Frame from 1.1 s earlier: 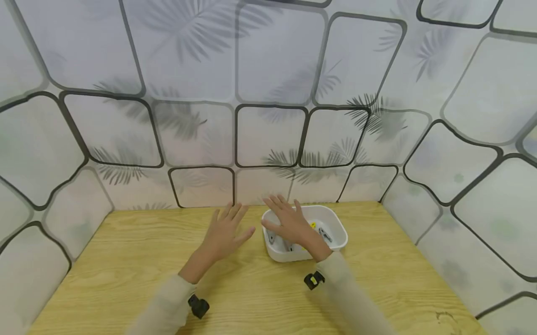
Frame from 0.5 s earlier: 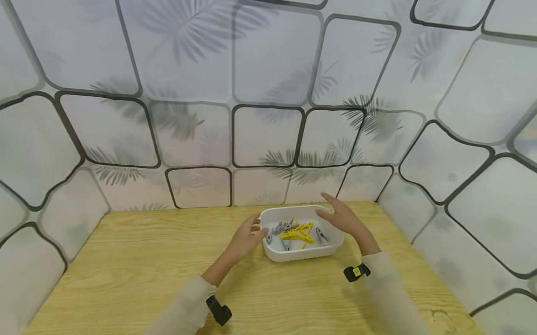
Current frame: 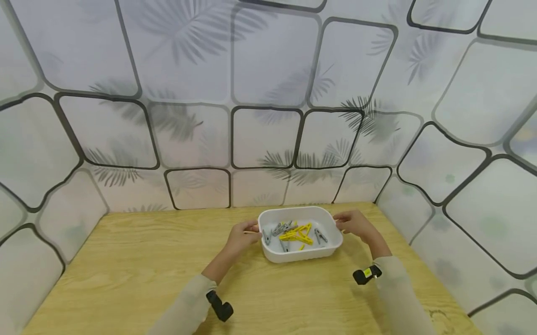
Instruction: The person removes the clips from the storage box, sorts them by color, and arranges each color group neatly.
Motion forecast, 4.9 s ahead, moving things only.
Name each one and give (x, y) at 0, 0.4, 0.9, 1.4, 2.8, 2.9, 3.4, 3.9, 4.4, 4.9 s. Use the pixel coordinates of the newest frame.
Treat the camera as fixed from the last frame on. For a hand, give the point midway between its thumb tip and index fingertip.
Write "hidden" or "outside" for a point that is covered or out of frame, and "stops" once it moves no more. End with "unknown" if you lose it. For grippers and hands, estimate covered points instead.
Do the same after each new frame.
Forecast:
white plastic storage box: (300, 234) (287, 232) (276, 231) stops
gray clothes clip: (289, 226) (289, 226) (289, 226) (289, 226) (289, 226) (289, 226) (269, 220) (268, 220) (267, 218) (264, 209)
left hand: (260, 228) (246, 227) (235, 225) (235, 224) (264, 218) (265, 218) (263, 222) (262, 222) (260, 220) (255, 214)
right hand: (335, 220) (321, 221) (311, 221) stops

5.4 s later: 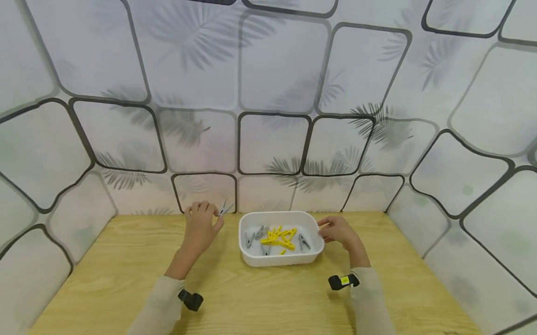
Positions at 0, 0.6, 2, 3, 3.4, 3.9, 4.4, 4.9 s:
gray clothes clip: (224, 209) (182, 218) (166, 231) stops
left hand: (219, 217) (179, 227) (161, 239) (181, 218) (222, 208) (252, 222) (258, 229) (257, 233)

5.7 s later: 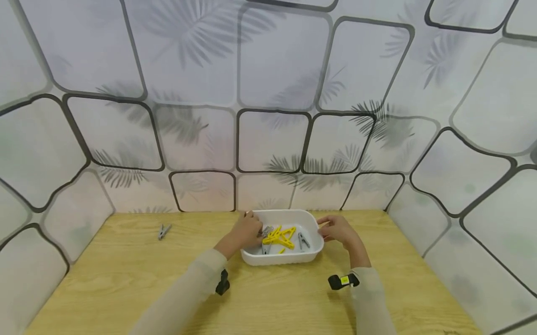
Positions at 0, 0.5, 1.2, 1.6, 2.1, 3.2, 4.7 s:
gray clothes clip: (266, 230) (267, 230) (271, 226) (271, 220) (243, 203) (179, 224) (175, 232)
left hand: (261, 237) (261, 236) (264, 228) (263, 224) (237, 211) (176, 231) (170, 240)

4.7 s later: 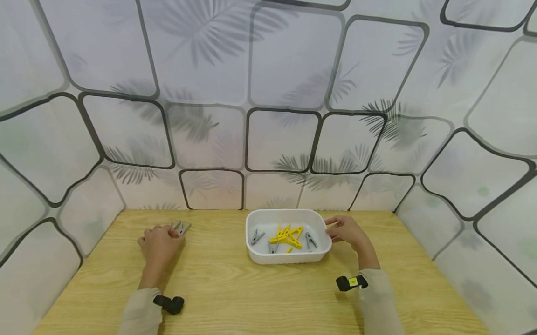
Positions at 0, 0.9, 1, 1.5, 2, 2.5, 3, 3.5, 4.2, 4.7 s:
gray clothes clip: (257, 237) (257, 237) (257, 237) (257, 237) (257, 237) (257, 237) (262, 236) (263, 236) (266, 233) (266, 229)
left hand: (179, 237) (182, 229) (183, 227) (205, 218) (248, 217) (260, 232) (260, 236) (261, 240) (264, 237) (268, 231)

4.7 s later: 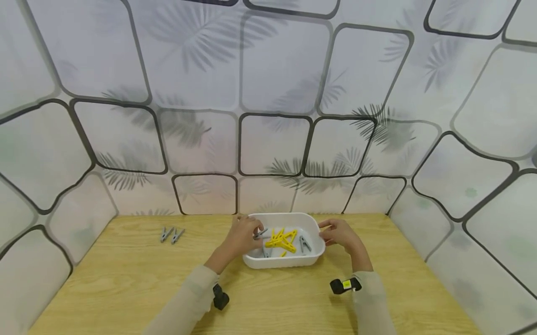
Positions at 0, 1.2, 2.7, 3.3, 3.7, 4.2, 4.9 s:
gray clothes clip: (259, 233) (220, 214) (186, 234) stops
left hand: (262, 235) (221, 215) (186, 239) (187, 236) (187, 230) (198, 222) (253, 230)

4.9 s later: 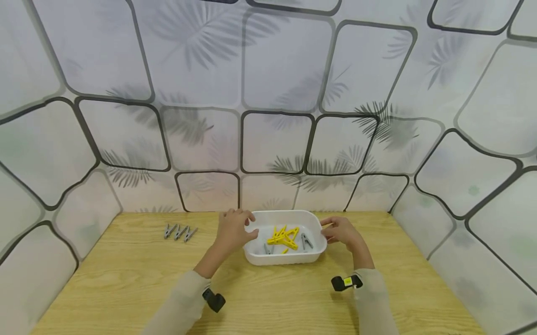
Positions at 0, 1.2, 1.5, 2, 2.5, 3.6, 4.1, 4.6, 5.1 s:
gray clothes clip: (268, 248) (268, 248) (270, 249) (270, 248) (269, 240) (239, 213) (207, 215) (200, 226) (200, 231)
left hand: (255, 227) (266, 247) (267, 246) (269, 251) (269, 245) (242, 214) (210, 216) (201, 228) (199, 234)

